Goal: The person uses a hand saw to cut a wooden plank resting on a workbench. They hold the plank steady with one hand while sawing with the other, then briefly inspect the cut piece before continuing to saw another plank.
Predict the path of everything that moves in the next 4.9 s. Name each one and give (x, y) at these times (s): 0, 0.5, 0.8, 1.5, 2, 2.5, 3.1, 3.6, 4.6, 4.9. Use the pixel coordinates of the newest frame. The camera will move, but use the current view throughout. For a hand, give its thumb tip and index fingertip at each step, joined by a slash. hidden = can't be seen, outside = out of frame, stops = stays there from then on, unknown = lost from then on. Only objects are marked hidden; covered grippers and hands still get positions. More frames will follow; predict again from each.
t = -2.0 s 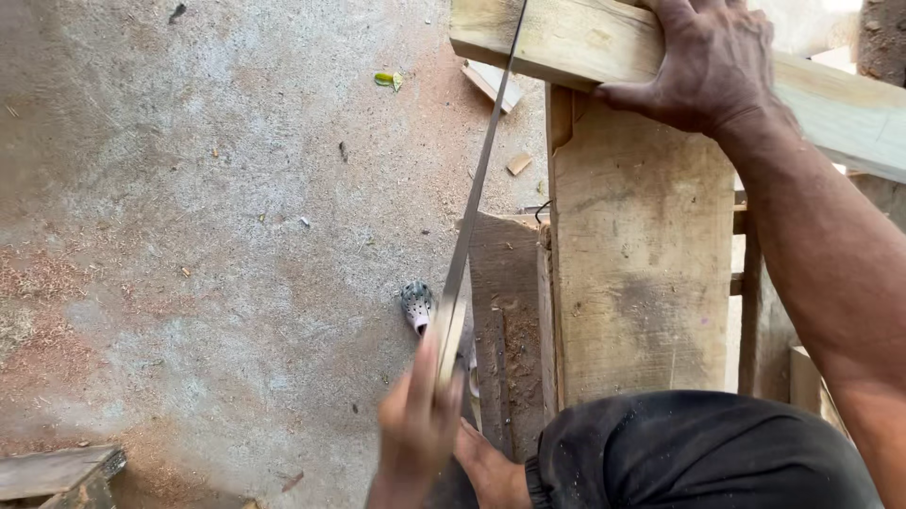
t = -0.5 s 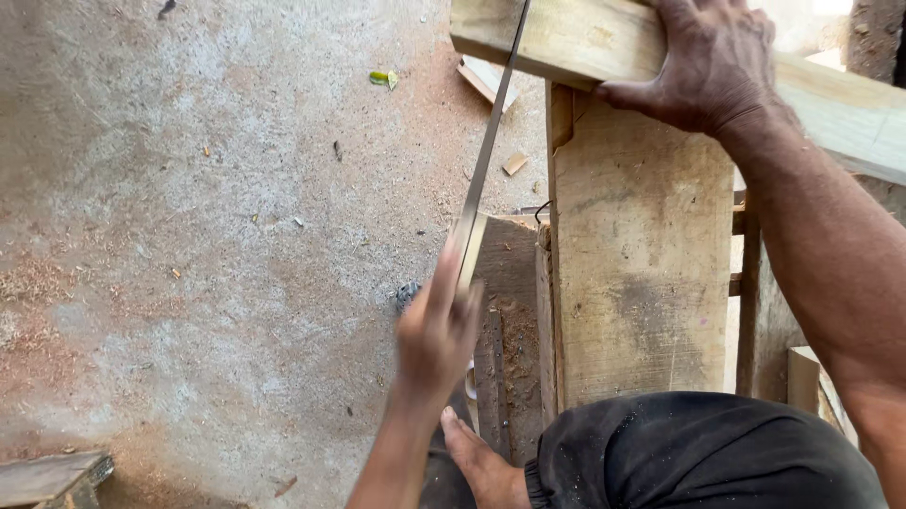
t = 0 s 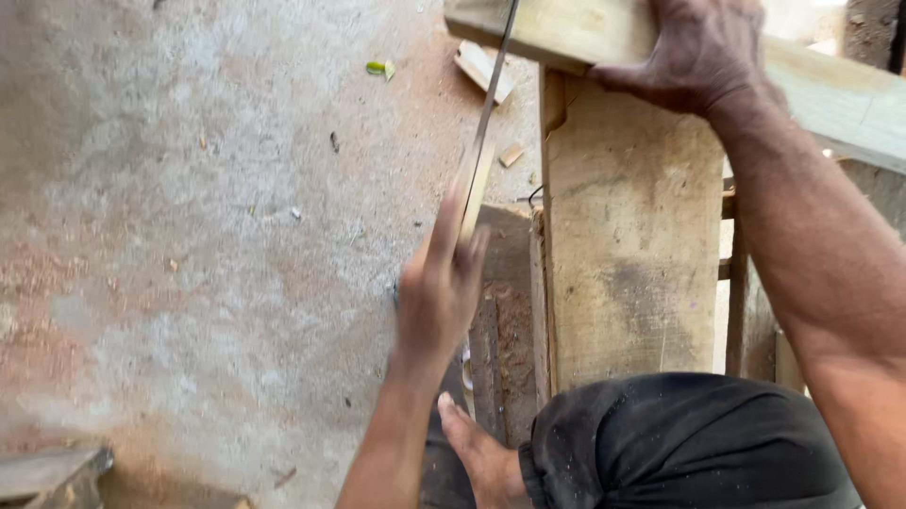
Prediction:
hand saw with wooden handle: (484, 124) (487, 69) (444, 236) (455, 159) (447, 210) (446, 233) (450, 131) (425, 207) (477, 53) (418, 218)
long pale greenish plank: (776, 85) (774, 67) (763, 63) (768, 61) (765, 57) (766, 58) (709, 33) (630, 8) (781, 43) (787, 48)
left hand: (482, 255)/(449, 204) (483, 215)/(453, 169) (438, 404)/(401, 359) (464, 281)/(431, 245) (456, 332)/(424, 297) (444, 396)/(400, 360) (459, 292)/(430, 262) (434, 382)/(386, 341) (481, 214)/(444, 179) (437, 398)/(381, 344)
right hand: (595, 79)/outside (587, 75)/outside (587, 81)/outside (582, 73)/outside (582, 76)/outside (584, 76)/outside (592, 63)/outside (586, 61)/outside (589, 56)/outside (597, 58)/outside

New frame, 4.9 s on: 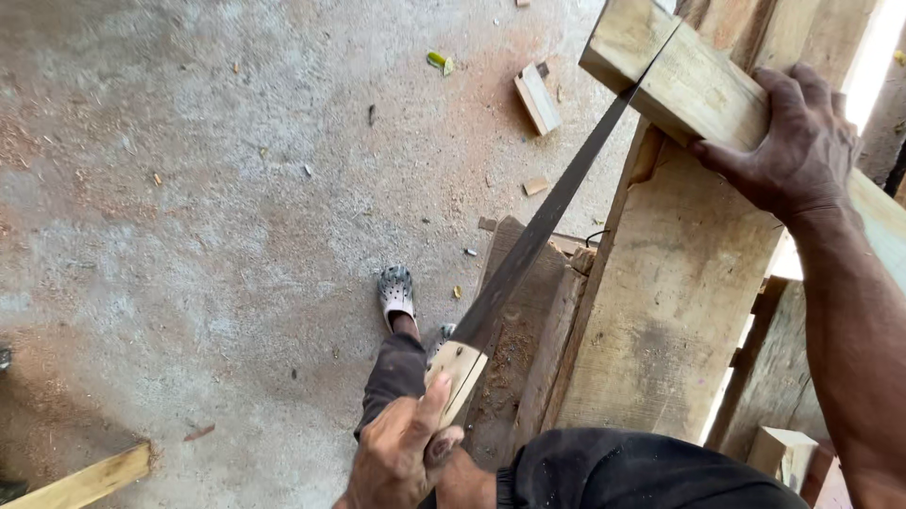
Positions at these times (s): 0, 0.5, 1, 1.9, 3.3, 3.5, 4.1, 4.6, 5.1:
hand saw with wooden handle: (534, 238) (620, 114) (641, 103) (572, 191) (630, 106) (579, 169) (543, 227) (569, 188) (613, 129)
long pale greenish plank: (864, 219) (872, 224) (874, 222) (869, 223) (830, 176) (751, 114) (865, 224) (866, 228) (847, 188)
left hand: (481, 409)/(460, 341) (538, 265)/(523, 216) (578, 239)/(561, 187) (500, 371)/(478, 318) (578, 230)/(562, 174) (507, 340)/(489, 286) (470, 391)/(450, 340) (479, 362)/(463, 311) (540, 288)/(526, 245)

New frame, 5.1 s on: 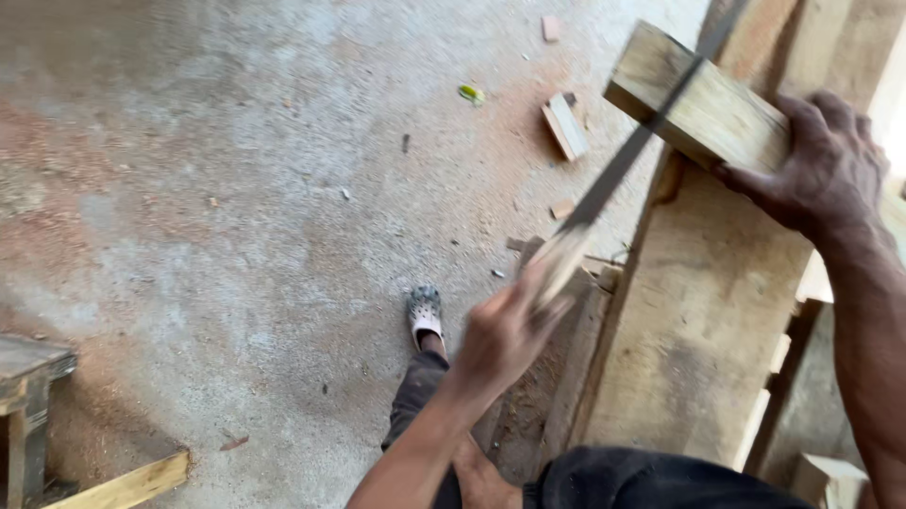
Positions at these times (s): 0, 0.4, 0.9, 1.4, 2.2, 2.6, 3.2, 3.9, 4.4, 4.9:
hand saw with wooden handle: (628, 153) (659, 126) (633, 149) (621, 165) (396, 348) (390, 375) (421, 351) hidden hidden (384, 382)
long pale greenish plank: (878, 205) outside outside (892, 245) (841, 241) (809, 225) (792, 217) (901, 191) outside (860, 132)
left hand: (561, 303)/(547, 262) (617, 232)/(593, 174) (578, 253)/(569, 210) (570, 270)/(558, 221) (405, 375)/(402, 372) (433, 441)/(436, 436) (423, 425)/(422, 419) unknown
right hand: (724, 178)/(786, 106) (725, 176)/(789, 106) (727, 180)/(787, 112) (723, 184)/(790, 115) (711, 194)/(823, 129) (876, 270)/outside outside/(881, 252) outside outside outside

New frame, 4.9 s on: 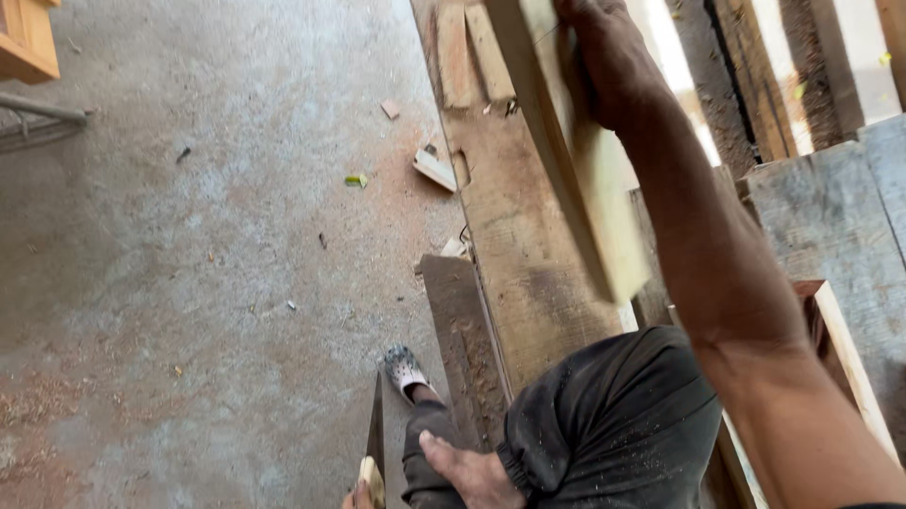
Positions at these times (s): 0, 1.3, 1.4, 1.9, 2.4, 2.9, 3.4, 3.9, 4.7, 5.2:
hand saw with wooden handle: (375, 441) (347, 367) (339, 348) (554, 267) (537, 279) (505, 294) (508, 273) (520, 298) (497, 289) (506, 281)
long pale greenish plank: (559, 92) (883, 388) stops
left hand: (362, 469)/(371, 482) (343, 434)/(361, 431) (359, 444)/(362, 433) (542, 376)/(500, 345) (524, 363)/(526, 333) (502, 331)/(492, 349) (496, 342)/(493, 324) (511, 363)/(518, 332) (498, 352)/(485, 319) (507, 354)/(493, 321)
right hand: outside/(542, 9) (589, 311)/(601, 269) (590, 332)/(603, 289) (590, 378)/(615, 347) (607, 383)/(620, 354) outside outside outside outside outside

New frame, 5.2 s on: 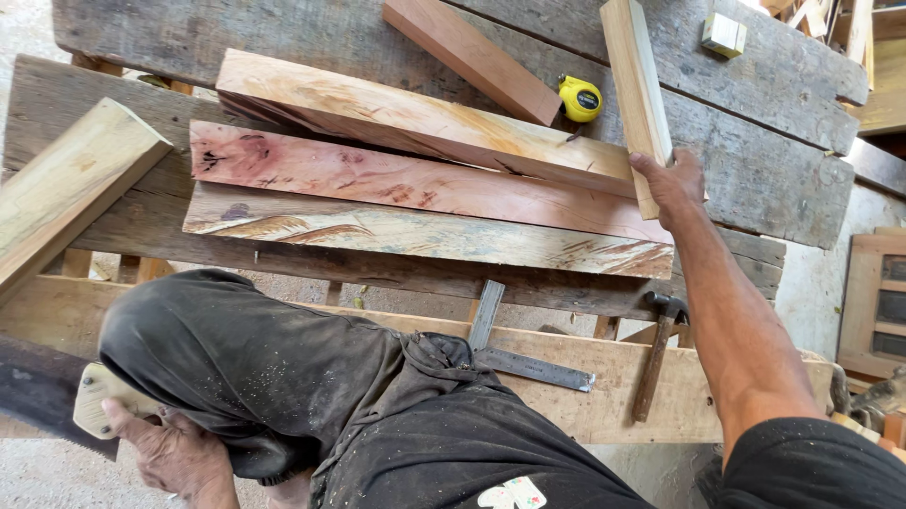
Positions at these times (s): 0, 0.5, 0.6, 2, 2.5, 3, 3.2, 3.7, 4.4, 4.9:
hand saw with wooden handle: (45, 387) (8, 370) (4, 371) outside outside (8, 388) (24, 399) (32, 393) (31, 397) (7, 390)
short pale wood piece: (637, 102) (534, 49) (512, 33) (421, 86) (375, 71) (368, 55) stops
long orange-brown streaked plank: (446, 127) (446, 127) (446, 127) (446, 127) (446, 127) (446, 127) (442, 135) (450, 144) (458, 154) (462, 153)
right hand: (630, 162)/(659, 158) (552, 116)/(578, 95) (533, 100)/(559, 76) (507, 112)/(439, 133) (420, 58)/(364, 79) unknown

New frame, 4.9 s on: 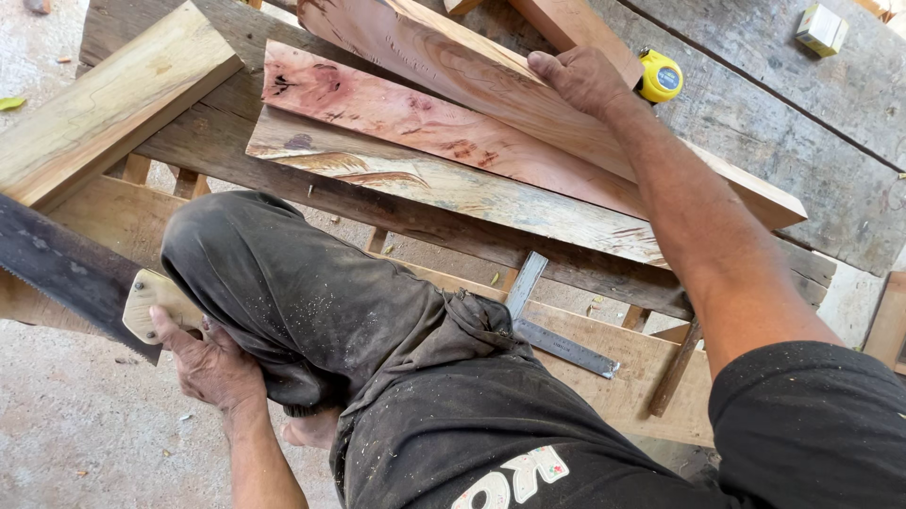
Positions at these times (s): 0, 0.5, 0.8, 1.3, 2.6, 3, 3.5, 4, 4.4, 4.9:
hand saw with wooden handle: (74, 271) (104, 292) (94, 289) (19, 239) (61, 269) (77, 279) (61, 268) (64, 267) (64, 267) (84, 281)
long orange-brown streaked plank: (538, 106) (540, 101) (542, 101) (560, 106) (550, 100) stops
right hand: (531, 61)/(559, 97) (543, 46)/(553, 72) (543, 40)/(548, 73) (544, 34)/(555, 56) (549, 28)/(560, 52) (548, 31)/(551, 62) (547, 22)/(557, 57) (510, 70)/(549, 86) (504, 78)/(547, 86) (503, 77)/(543, 84)

